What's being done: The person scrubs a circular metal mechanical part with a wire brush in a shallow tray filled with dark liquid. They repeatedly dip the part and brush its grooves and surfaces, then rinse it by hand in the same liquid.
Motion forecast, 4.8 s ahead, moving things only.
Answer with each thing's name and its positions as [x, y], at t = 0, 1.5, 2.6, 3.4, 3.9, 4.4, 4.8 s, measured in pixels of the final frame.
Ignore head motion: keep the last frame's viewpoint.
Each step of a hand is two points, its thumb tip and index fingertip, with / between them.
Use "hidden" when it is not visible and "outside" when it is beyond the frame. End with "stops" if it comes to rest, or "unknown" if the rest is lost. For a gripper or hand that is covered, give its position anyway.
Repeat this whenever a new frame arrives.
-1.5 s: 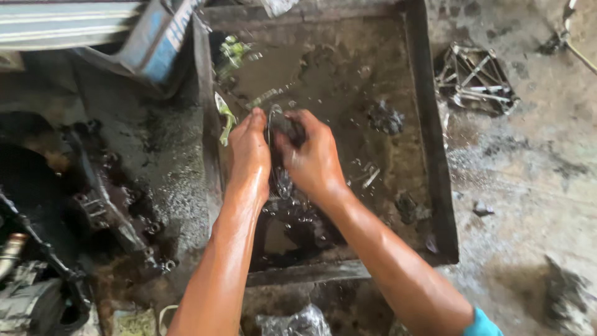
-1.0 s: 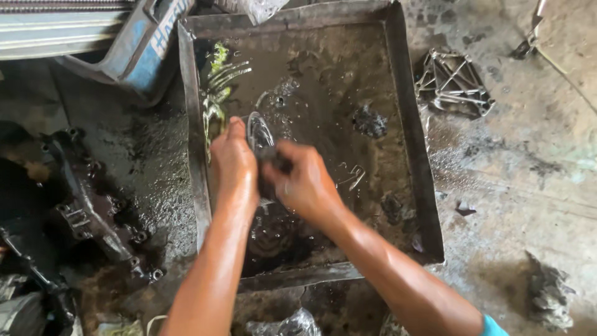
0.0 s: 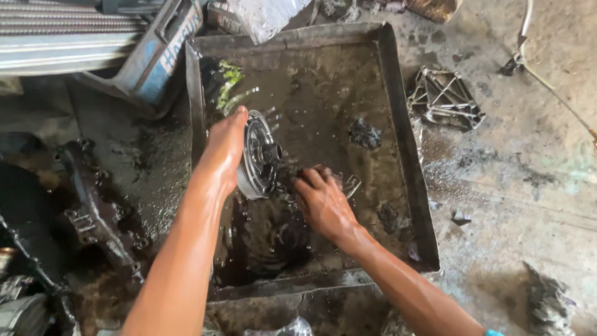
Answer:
round grooved metal pulley: [257, 155] [247, 143] [264, 146] [270, 139] [278, 138] [268, 144] [272, 141]
dark wet scrubbing rag: [295, 177] [274, 155] [279, 163] [283, 155] [307, 172] [283, 168] [288, 167]
left hand: [243, 112]/[243, 118] [242, 147]/[227, 127] [243, 114]/[254, 123] [251, 111]/[264, 131] [262, 111]/[270, 136] [246, 112]/[261, 133] [252, 112]/[259, 133]
right hand: [299, 197]/[295, 181] [263, 161]/[262, 158] [267, 167]/[266, 158] [275, 160]/[272, 152] [313, 195]/[311, 178] [271, 174]/[276, 158] [279, 173]/[281, 157]

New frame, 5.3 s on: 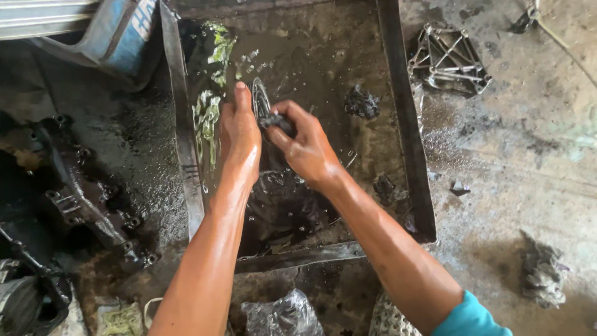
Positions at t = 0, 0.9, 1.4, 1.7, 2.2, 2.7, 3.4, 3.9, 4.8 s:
round grooved metal pulley: [261, 116] [262, 115] [261, 119] [249, 134] [266, 113] [265, 110] [257, 110] [266, 99] [266, 97]
dark wet scrubbing rag: [278, 123] [277, 121] [282, 151] [306, 146] [273, 144] [275, 134] [288, 145] [277, 138] [280, 112]
left hand: [239, 83]/[247, 102] [238, 86]/[245, 110] [231, 92]/[251, 128] [220, 87]/[247, 103] [250, 79]/[255, 83] [252, 74]/[246, 71] [236, 62]/[240, 74] [241, 76]/[244, 70] [244, 77]/[244, 67]
right hand: [268, 131]/[266, 121] [266, 126]/[263, 118] [273, 158]/[269, 143] [307, 157]/[304, 140] [264, 142]/[264, 127] [268, 145]/[262, 136] [294, 155]/[288, 134] [276, 148]/[275, 127] [271, 119]/[273, 111]

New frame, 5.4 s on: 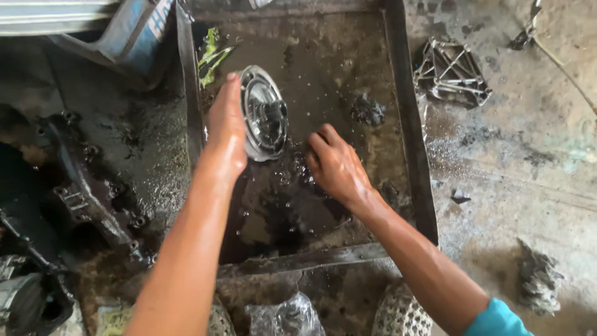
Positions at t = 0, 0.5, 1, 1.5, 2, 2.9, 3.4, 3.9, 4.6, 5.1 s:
round grooved metal pulley: [262, 113] [276, 111] [275, 108] [268, 114] [270, 110] [262, 126] [276, 123] [267, 121] [280, 119] [272, 124]
dark wet scrubbing rag: [306, 149] [283, 146] [280, 136] [314, 150] [284, 114] [265, 110] [321, 121] [276, 103] [315, 114] [299, 114]
left hand: [231, 77]/[245, 78] [268, 79]/[269, 73] [261, 79]/[252, 71] [261, 70]/[259, 69] [272, 82]/[273, 80] [247, 95]/[253, 99] [270, 92]/[268, 86] [261, 77]/[265, 79] [280, 83]/[274, 78] [269, 74]/[270, 81]
right hand: [313, 155]/[312, 142] [277, 154]/[281, 137] [272, 149]/[268, 139] [317, 167]/[313, 150] [284, 125]/[291, 110] [261, 106]/[278, 117] [316, 144]/[322, 121] [278, 132]/[273, 94] [312, 141]/[319, 113] [298, 130]/[304, 103]

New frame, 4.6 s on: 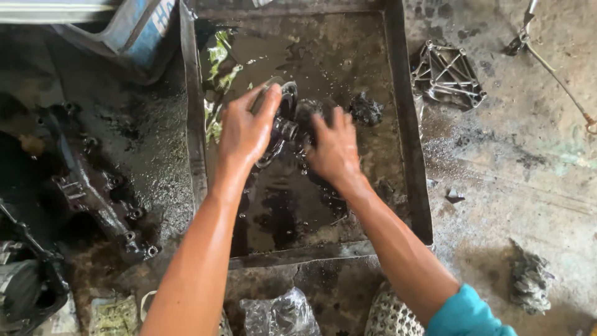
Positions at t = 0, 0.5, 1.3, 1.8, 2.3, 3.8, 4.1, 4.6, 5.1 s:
round grooved metal pulley: [277, 124] [269, 129] [275, 119] [274, 124] [277, 120] [268, 121] [271, 115] [281, 125] [296, 103]
dark wet scrubbing rag: [311, 119] [295, 119] [287, 146] [289, 130] [289, 126] [284, 142] [273, 142] [309, 106] [314, 140]
left hand: [277, 89]/[270, 85] [266, 80]/[267, 87] [277, 87]/[271, 88] [284, 86]/[279, 85] [282, 83]/[277, 88] [255, 79]/[253, 82] [260, 85]/[263, 86] [262, 88]/[251, 68] [302, 84]/[263, 90]
right hand: [308, 145]/[314, 118] [295, 135]/[300, 108] [278, 130]/[276, 136] [292, 151]/[283, 117] [280, 143]/[285, 122] [297, 154]/[304, 115] [271, 164]/[271, 145] [314, 118]/[313, 99] [322, 166]/[326, 127]

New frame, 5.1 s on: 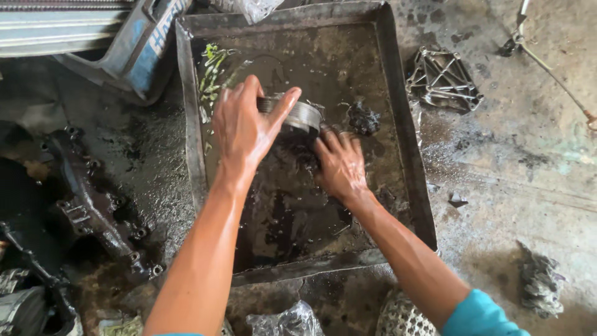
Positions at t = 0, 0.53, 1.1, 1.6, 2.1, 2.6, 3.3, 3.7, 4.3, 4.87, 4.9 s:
round grooved metal pulley: [290, 115] [285, 150] [280, 152] [286, 145] [288, 141] [289, 151] [281, 150] [270, 139] [268, 152] [274, 138] [270, 138]
dark wet scrubbing rag: [311, 149] [319, 117] [285, 106] [263, 138] [300, 145] [337, 163] [282, 145] [292, 116] [312, 123] [282, 131] [277, 123]
left hand: [295, 96]/[258, 103] [264, 104]/[265, 133] [239, 131]/[250, 139] [244, 146]/[261, 138] [256, 121]/[267, 142] [246, 152]/[234, 158] [255, 101]/[269, 121] [247, 103]/[259, 132] [246, 110]/[253, 135] [262, 100]/[273, 117] [259, 102]/[272, 113]
right hand: [320, 174]/[323, 136] [328, 124]/[318, 107] [284, 124]/[290, 100] [261, 174]/[252, 137] [300, 156]/[311, 132] [330, 183]/[340, 150] [291, 166]/[286, 127] [285, 123]/[294, 109] [296, 147]/[303, 127] [284, 140]/[292, 126] [274, 143]/[281, 124]

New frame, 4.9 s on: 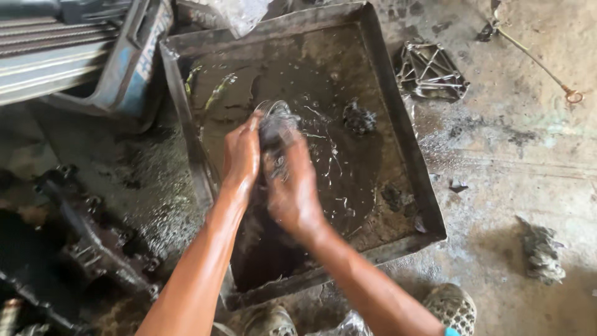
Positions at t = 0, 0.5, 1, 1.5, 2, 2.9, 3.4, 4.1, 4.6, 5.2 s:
round grooved metal pulley: [272, 145] [263, 151] [273, 143] [274, 148] [270, 143] [275, 139] [278, 150] [267, 155] [288, 154] [281, 146]
dark wet scrubbing rag: [279, 131] [268, 119] [299, 147] [308, 162] [285, 131] [310, 153] [294, 131] [279, 134] [298, 188] [290, 124]
left hand: [257, 110]/[272, 120] [250, 133]/[265, 140] [248, 141]/[264, 153] [235, 118]/[249, 146] [247, 128]/[261, 157] [255, 128]/[262, 117] [269, 109]/[270, 142] [250, 121]/[253, 154] [284, 133]/[282, 155] [263, 110]/[272, 141]
right hand: [278, 152]/[283, 131] [269, 138]/[270, 120] [293, 146]/[305, 151] [313, 169]/[313, 145] [288, 141]/[291, 117] [317, 157]/[313, 128] [293, 147]/[310, 116] [277, 141]/[274, 126] [291, 185]/[295, 189] [293, 128]/[289, 108]

